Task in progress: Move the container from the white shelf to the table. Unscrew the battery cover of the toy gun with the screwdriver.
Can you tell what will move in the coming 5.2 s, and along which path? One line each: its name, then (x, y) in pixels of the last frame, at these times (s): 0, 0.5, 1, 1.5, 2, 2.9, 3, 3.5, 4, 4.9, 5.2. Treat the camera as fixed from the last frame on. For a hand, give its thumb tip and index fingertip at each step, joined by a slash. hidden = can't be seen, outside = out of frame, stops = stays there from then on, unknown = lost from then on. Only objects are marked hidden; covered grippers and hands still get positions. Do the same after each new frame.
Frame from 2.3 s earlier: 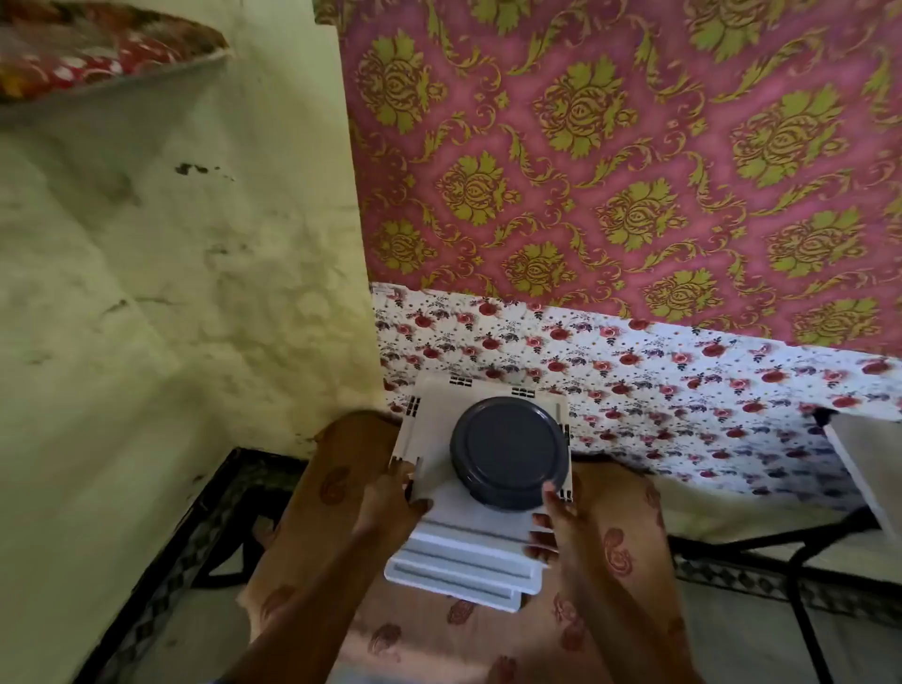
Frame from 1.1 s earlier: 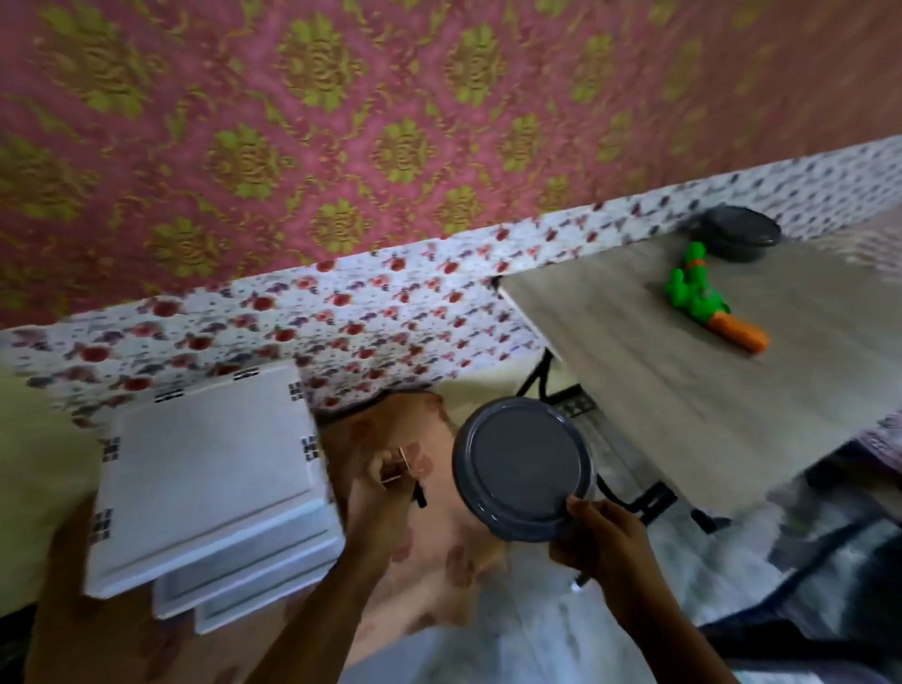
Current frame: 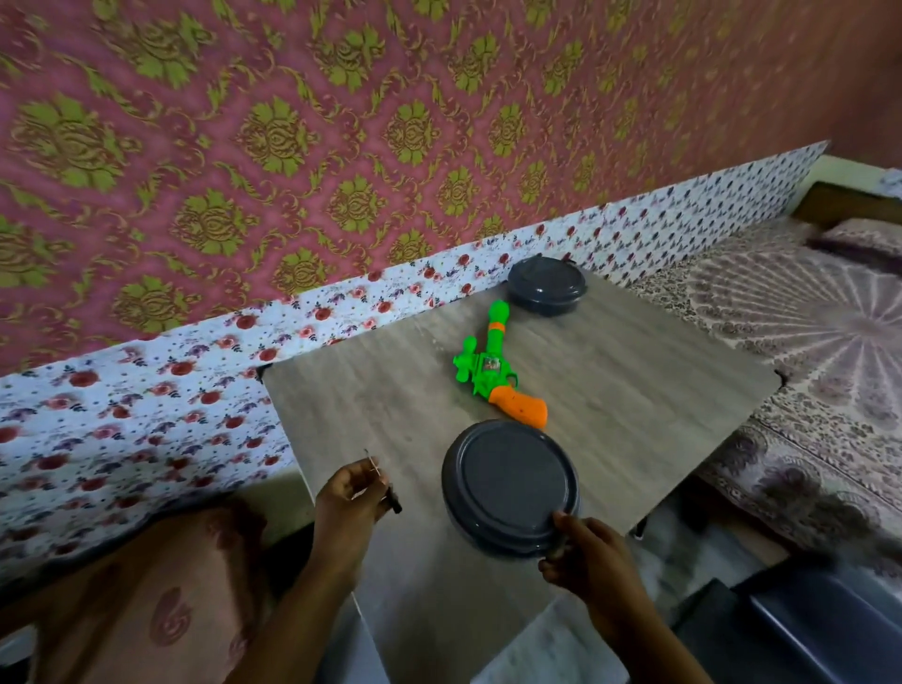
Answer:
round black container with dark lid: (510, 485) (503, 401) (587, 344) (619, 337) stops
small black-handled screwdriver: (383, 482) (407, 414) (521, 358) (543, 350) (479, 383) (521, 371) (536, 370) (547, 362) (554, 351) (549, 386) (553, 390)
green and orange toy gun: (492, 371) (492, 371) (492, 371) (492, 371) (492, 371) (492, 371) (492, 371) (492, 371) (492, 367) (490, 352) (490, 352)
left hand: (385, 475)/(384, 463) (405, 407)/(406, 399) (518, 359)/(524, 351) (539, 351)/(547, 343) (473, 389)/(485, 374) (513, 366)/(519, 366) (527, 366)/(532, 364) (520, 364)/(507, 367) (508, 384)/(494, 402) (496, 374)/(489, 361) (499, 371)/(483, 360)
right hand: (553, 514)/(560, 535) (541, 408)/(543, 418) (623, 344)/(635, 350) (653, 333)/(658, 342) (589, 344)/(589, 343) (548, 363)/(547, 374) (549, 360)/(546, 380) (549, 359)/(553, 367) (556, 349)/(555, 352) (551, 383)/(546, 384) (561, 387)/(551, 392)

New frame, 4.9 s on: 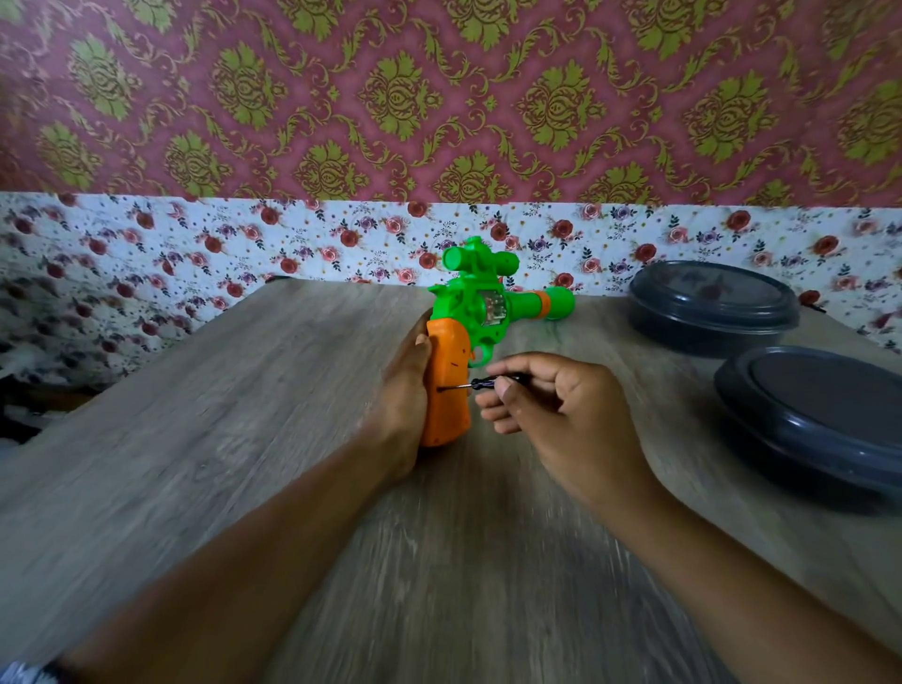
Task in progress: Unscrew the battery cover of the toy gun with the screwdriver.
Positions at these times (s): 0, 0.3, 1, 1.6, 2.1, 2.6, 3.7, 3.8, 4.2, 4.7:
small black-handled screwdriver: (486, 384) (480, 390) (475, 400) (480, 401) (477, 401) stops
left hand: (423, 332)/(445, 321) (429, 328)/(436, 315) (433, 330)/(450, 320) (437, 331)/(446, 316) (436, 333)/(446, 316) (430, 335)/(435, 316) (438, 333)/(438, 313) (436, 337)/(440, 314) (444, 339)/(447, 309) (437, 334)/(442, 313)
right hand: (496, 381)/(479, 373) (493, 385)/(487, 399) (476, 398)/(485, 410) (489, 394)/(503, 422) (477, 400)/(484, 410) (458, 415)/(463, 405) (483, 394)/(493, 420) (469, 402)/(481, 423) (490, 412)/(480, 410) (467, 393)/(481, 418)

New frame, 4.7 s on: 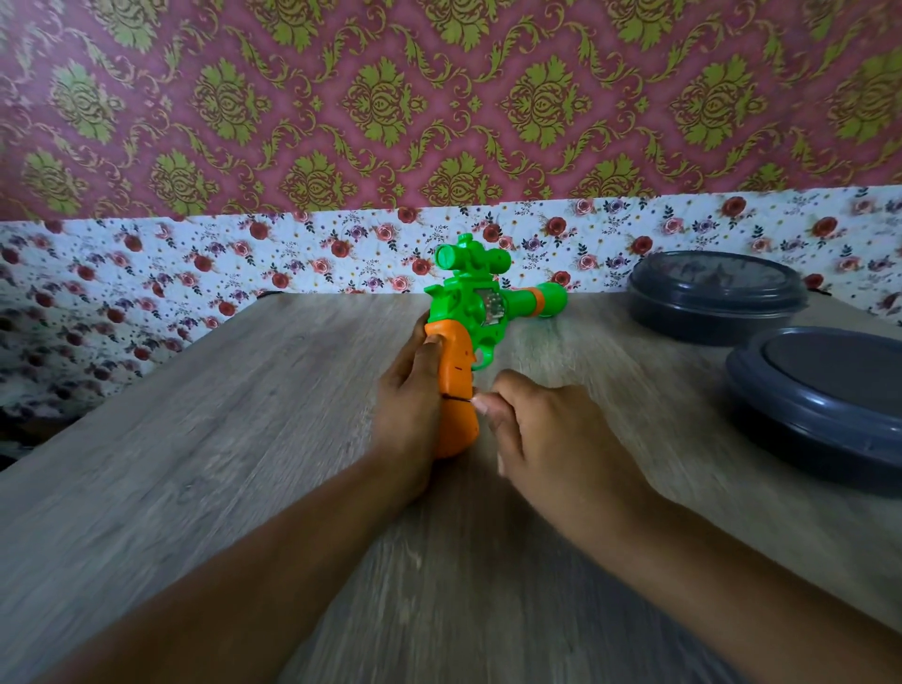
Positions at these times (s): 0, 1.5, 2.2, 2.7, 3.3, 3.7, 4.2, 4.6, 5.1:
left hand: (433, 332)/(437, 312) (435, 334)/(440, 318) (438, 334)/(448, 322) (443, 338)/(450, 318) (438, 334)/(448, 321) (441, 334)/(451, 318) (440, 336)/(459, 317) (438, 335)/(457, 320) (437, 338)/(448, 325)
right hand: (467, 390)/(483, 417) (479, 385)/(499, 418) (461, 391)/(479, 398) (478, 400)/(493, 408) (458, 394)/(477, 392) (477, 394)/(493, 405) (484, 396)/(487, 403) (489, 404)/(479, 399) (473, 391)/(495, 399)

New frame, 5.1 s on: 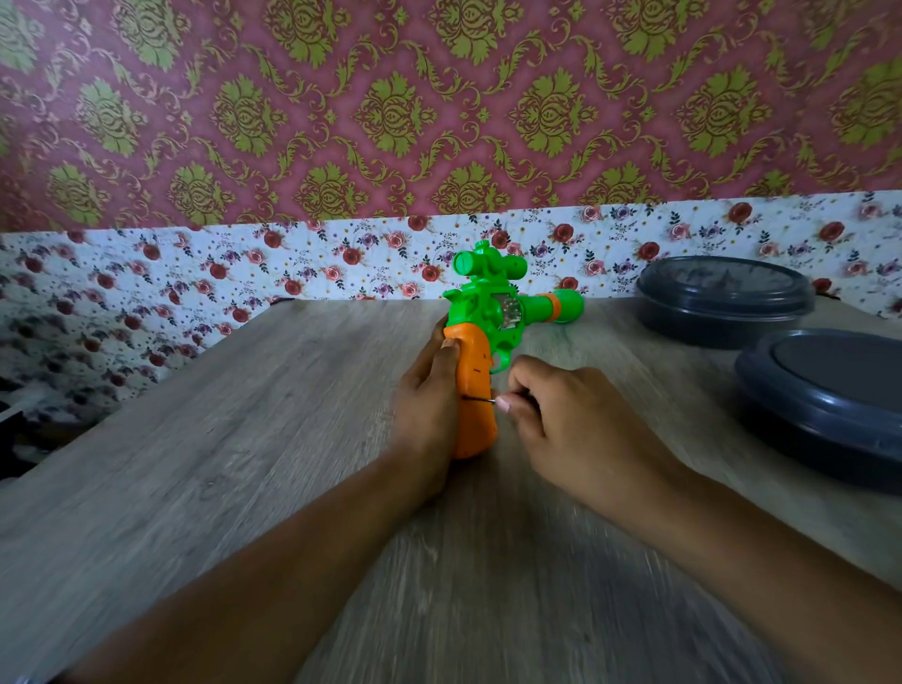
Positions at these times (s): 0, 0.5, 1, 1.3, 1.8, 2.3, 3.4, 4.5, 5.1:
right hand: (486, 389)/(507, 398) (500, 403)/(498, 400) (491, 393)/(518, 419) (482, 392)/(489, 397) (493, 375)/(506, 385) (491, 396)/(499, 395) (493, 387)/(516, 409) (497, 412)/(487, 395) (488, 403)/(501, 409)

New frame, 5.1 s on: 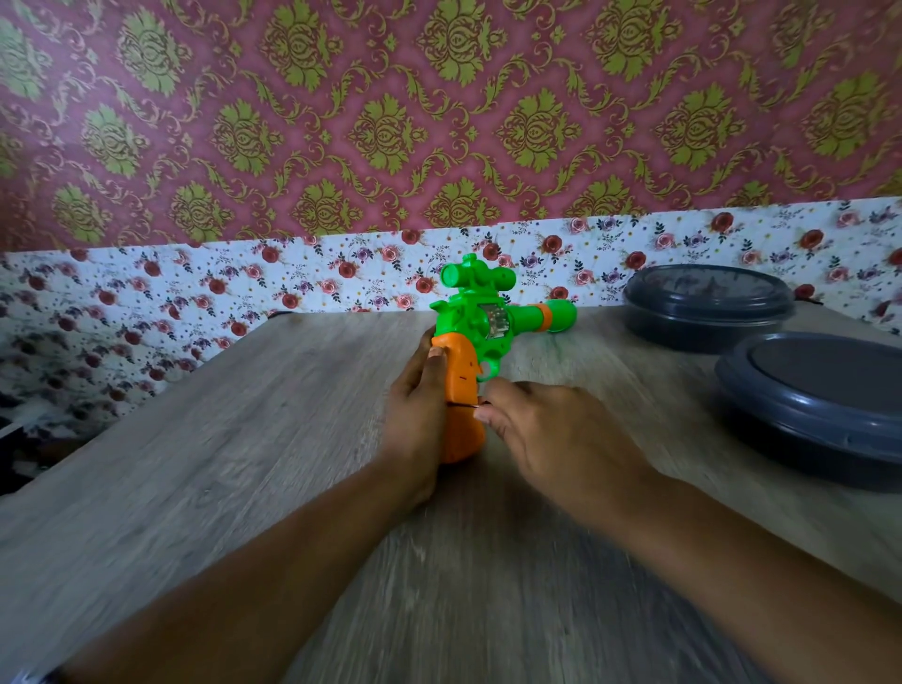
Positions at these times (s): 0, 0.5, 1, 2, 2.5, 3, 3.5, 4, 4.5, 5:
small black-handled screwdriver: (481, 406) (489, 401) (484, 405) (490, 404) (481, 407) (485, 405) (493, 401) (500, 408) (495, 409) (526, 408)
left hand: (438, 346)/(445, 332) (441, 344)/(449, 332) (442, 348)/(445, 329) (444, 347)/(448, 327) (445, 347)/(454, 324) (447, 346)/(463, 325) (444, 346)/(451, 327) (453, 351)/(448, 322) (460, 350)/(457, 312) (464, 347)/(462, 312)
right hand: (472, 407)/(487, 413) (468, 401)/(478, 401) (477, 410)/(486, 412) (467, 401)/(477, 399) (464, 388)/(483, 414) (484, 422)/(491, 410) (468, 397)/(471, 395) (492, 382)/(503, 429) (525, 414)/(526, 412) (511, 399)/(521, 444)

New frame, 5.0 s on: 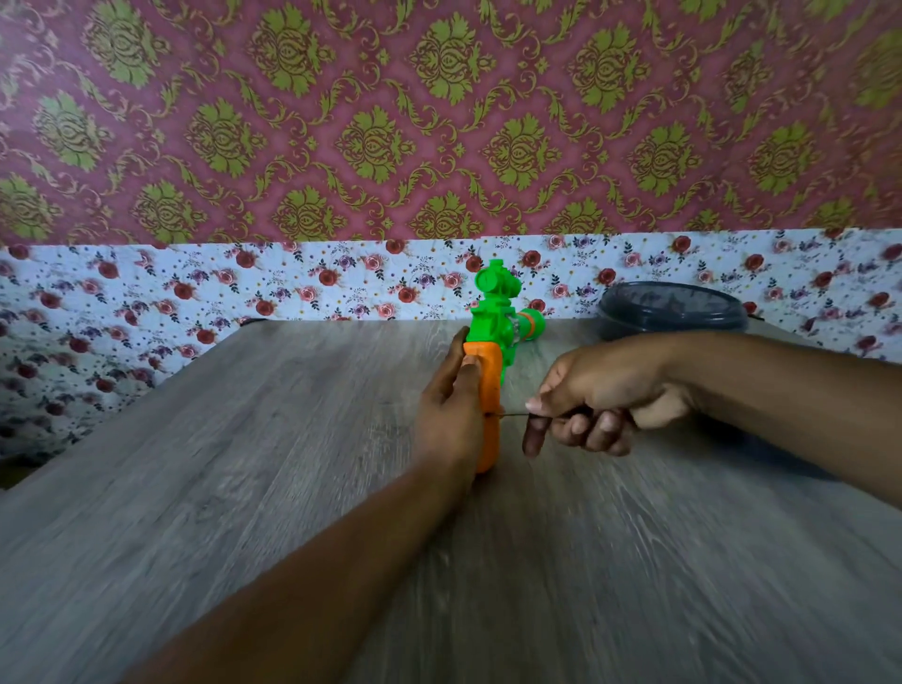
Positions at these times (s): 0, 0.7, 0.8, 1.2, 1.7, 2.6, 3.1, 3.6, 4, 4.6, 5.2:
small black-handled screwdriver: (536, 413) (498, 408) (500, 408) (512, 400) (518, 409) (523, 415) (517, 407) (520, 411) (512, 414) (521, 409) (528, 412)
left hand: (473, 355)/(467, 321) (457, 356)/(452, 333) (458, 357)/(451, 334) (456, 354)/(446, 334) (454, 355)/(446, 336) (453, 361)/(452, 339) (449, 355)/(452, 343) (464, 358)/(460, 333) stops
right hand: (521, 405)/(533, 448) (524, 404)/(518, 423) (498, 388)/(507, 399) (498, 391)/(513, 392) (507, 377)/(535, 428) (513, 398)/(549, 439) (512, 385)/(522, 404) (512, 387)/(524, 419) (509, 407)/(527, 426) (507, 409)/(518, 416) (525, 381)/(544, 423)

